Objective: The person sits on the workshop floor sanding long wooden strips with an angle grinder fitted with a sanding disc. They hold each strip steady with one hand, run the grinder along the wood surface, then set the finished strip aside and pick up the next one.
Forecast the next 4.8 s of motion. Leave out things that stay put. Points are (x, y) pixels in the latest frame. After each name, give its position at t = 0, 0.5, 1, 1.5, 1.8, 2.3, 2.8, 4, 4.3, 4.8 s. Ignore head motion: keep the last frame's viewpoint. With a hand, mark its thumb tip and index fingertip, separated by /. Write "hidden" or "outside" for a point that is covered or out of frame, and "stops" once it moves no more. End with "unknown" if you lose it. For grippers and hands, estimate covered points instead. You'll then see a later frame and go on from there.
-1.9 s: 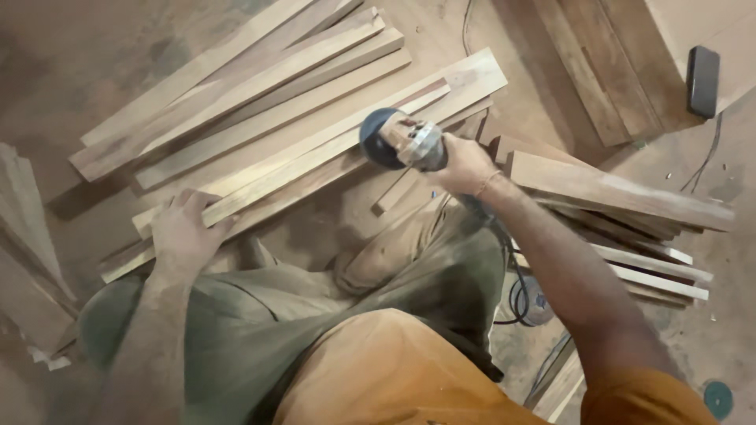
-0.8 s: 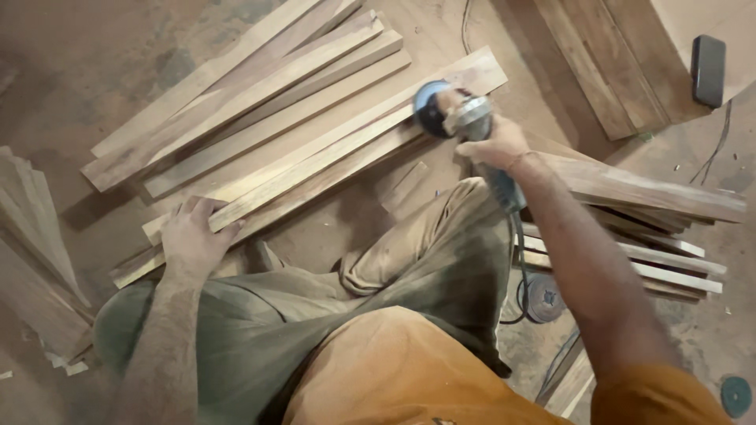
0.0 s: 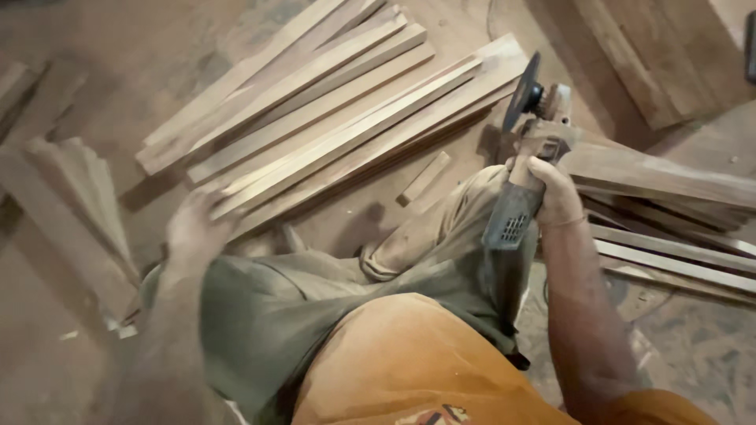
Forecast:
angle grinder with sanding disc: (537, 151) (529, 164) (506, 169) (483, 155) (396, 168) (356, 171) (394, 157) (358, 161) (367, 157) (403, 146)
long tapered wooden strip: (331, 148) (393, 126) (387, 116) (382, 118) (385, 117) (362, 128) (370, 123) (361, 126) stops
left hand: (243, 210)/(224, 192) (325, 177)/(315, 163) (293, 194)/(283, 173) (294, 194)/(274, 171) (292, 194)/(278, 177) (291, 198)/(281, 173) (295, 191)/(282, 176) (293, 197)/(280, 168) (295, 188)/(282, 169) (294, 189)/(281, 171)
right hand: (534, 162)/(518, 148) (543, 168)/(508, 150) (519, 176)/(489, 159) (476, 172)/(470, 152) (389, 193)/(390, 164) (353, 198)/(359, 162) (387, 183)/(399, 146) (353, 189)/(362, 148) (362, 185)/(372, 145) (397, 173)/(408, 136)

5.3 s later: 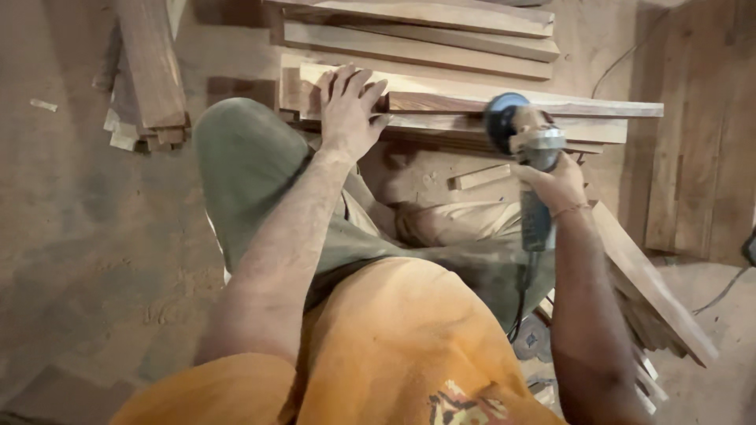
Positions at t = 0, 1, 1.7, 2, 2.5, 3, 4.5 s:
angle grinder with sanding disc: (537, 156) (535, 157) (479, 154) (535, 155) (574, 164) (452, 152) (481, 161)
long tapered wooden strip: (482, 104) (479, 108) (486, 110) (480, 109) (475, 107) (461, 107) (454, 111)
left hand: (387, 120)/(384, 90) (379, 121)/(378, 98) (385, 122)/(384, 94) (383, 124)/(384, 97) (349, 117)/(355, 90) (335, 117)/(336, 91) (355, 120)/(347, 96)
right hand: (515, 168)/(532, 152) (519, 172)/(538, 157) (468, 176)/(491, 151) (518, 169)/(535, 148) (553, 173)/(562, 164) (437, 172)/(466, 144) (468, 179)/(494, 159)

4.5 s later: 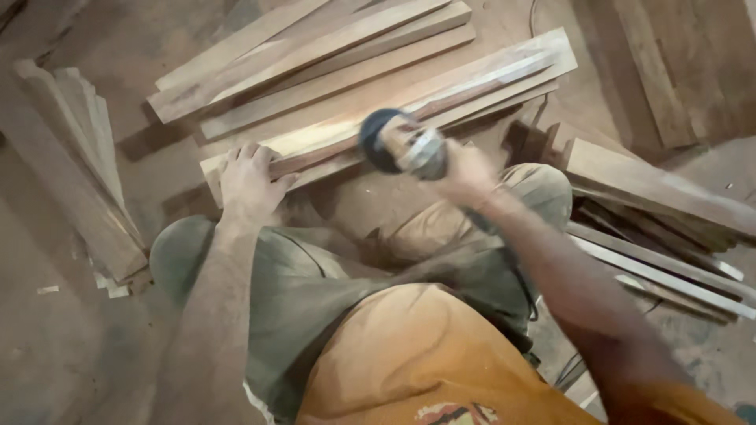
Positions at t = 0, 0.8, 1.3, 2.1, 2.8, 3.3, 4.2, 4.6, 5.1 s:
angle grinder with sanding disc: (426, 159) (469, 143) (390, 169) (461, 146) (543, 109) (462, 146) (432, 160) (546, 122) (582, 137)
long tapered wooden strip: (380, 124) (350, 135) (335, 143) (330, 145) (340, 142) (329, 143) (331, 143) (327, 142) (337, 136)
left hand: (294, 178)/(276, 161) (244, 197)/(219, 174) (277, 184)/(258, 162) (275, 183)/(256, 157) (272, 185)/(253, 164) (270, 186)/(249, 162) (270, 185)/(250, 163) (269, 186)/(250, 166) (275, 178)/(251, 151)
right hand: (421, 183)/(440, 150) (455, 162)/(474, 138) (386, 198)/(408, 161) (451, 162)/(464, 139) (520, 125)/(535, 114) (453, 170)/(476, 142) (424, 187)/(448, 157) (526, 138)/(539, 126) (565, 146)/(564, 136)

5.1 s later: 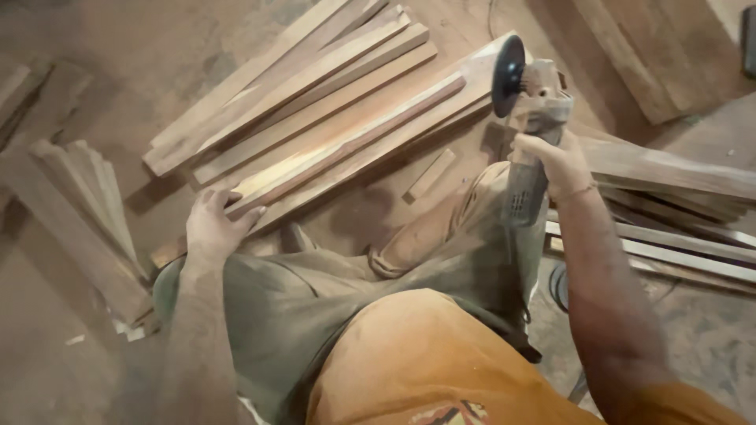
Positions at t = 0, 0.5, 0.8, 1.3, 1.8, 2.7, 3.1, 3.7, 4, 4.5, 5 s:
angle grinder with sanding disc: (539, 128) (542, 153) (537, 152) (535, 155) (520, 150) (402, 175) (481, 134) (386, 169) (384, 164) (420, 149) (456, 139)
long tapered wooden strip: (313, 163) (320, 153) (362, 139) (393, 121) (401, 116) (381, 128) (371, 135) (376, 129) (371, 130) stops
left hand: (261, 210)/(236, 189) (211, 230)/(181, 235) (264, 209)/(241, 198) (278, 205)/(261, 183) (317, 180)/(303, 165) (316, 185)/(306, 173) stops
right hand: (523, 138)/(523, 129) (555, 153)/(527, 148) (548, 154)/(519, 148) (551, 153)/(523, 148) (520, 151)/(506, 135) (398, 200)/(402, 165) (463, 153)/(473, 135) (381, 197)/(387, 159) (381, 194)/(389, 156) (416, 179)/(423, 148) (444, 158)/(449, 139)

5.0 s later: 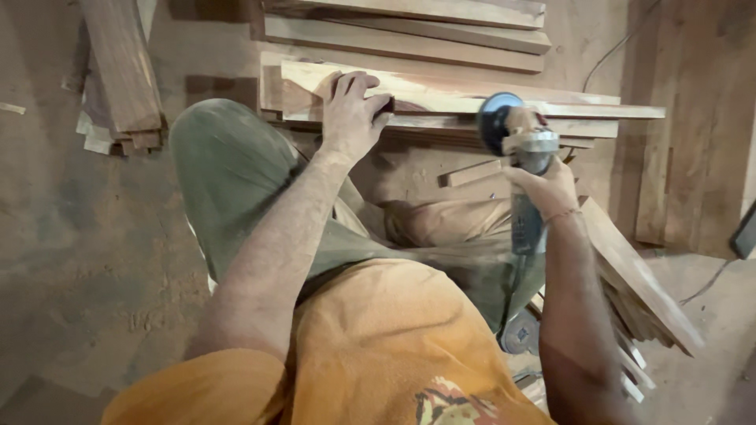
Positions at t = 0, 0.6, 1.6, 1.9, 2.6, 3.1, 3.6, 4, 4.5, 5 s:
angle grinder with sanding disc: (528, 158) (461, 147) (542, 166) (458, 153) (530, 158) (512, 160) (543, 162) (580, 169) (454, 149) (537, 155)
long tapered wooden strip: (470, 106) (482, 106) (476, 109) (458, 103) (441, 107) (441, 105) (450, 102) (429, 100) (387, 97) (389, 97)
left hand: (386, 119)/(387, 101) (382, 117)/(388, 100) (395, 117)/(393, 95) (316, 112)/(315, 91) (302, 114)/(301, 90) (340, 124)/(340, 92) (348, 117)/(345, 92) (312, 107)/(307, 78) (344, 114)/(338, 85) (343, 111)/(335, 89)
right hand: (509, 168)/(519, 154) (444, 168)/(468, 137) (517, 175)/(529, 162) (441, 174)/(467, 149) (511, 170)/(530, 157) (496, 175)/(515, 159) (525, 178)/(543, 164) (558, 173)/(571, 166) (441, 173)/(467, 153) (518, 171)/(538, 155)

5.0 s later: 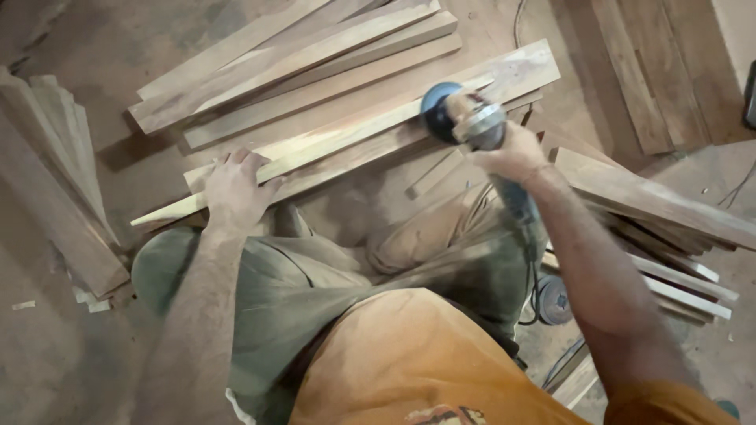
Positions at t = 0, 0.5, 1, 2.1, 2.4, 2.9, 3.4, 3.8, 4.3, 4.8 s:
angle grinder with sanding disc: (484, 135) (469, 144) (507, 127) (534, 111) (557, 136) (551, 172) (545, 175) (533, 163) (536, 169) (527, 176)
long tapered wooden strip: (319, 149) (315, 149) (318, 148) (320, 146) (319, 145) (371, 130) (393, 117) (422, 92) (424, 108) (428, 113)
left hand: (282, 181)/(267, 166) (282, 179)/(265, 165) (281, 181)/(264, 165) (278, 179)/(263, 165) (278, 179)/(261, 164) (329, 171)/(305, 134) (306, 183)/(287, 163) (336, 159)/(319, 143) (300, 178)/(290, 163) (321, 170)/(312, 152)
right hand: (472, 159)/(487, 132) (454, 166)/(470, 136) (488, 146)/(501, 123) (513, 127)/(524, 117) (537, 148)/(545, 134) (556, 174)/(528, 158) (557, 178)/(523, 159) (548, 153)/(518, 143) (553, 165)/(522, 148) (521, 183)/(513, 164)

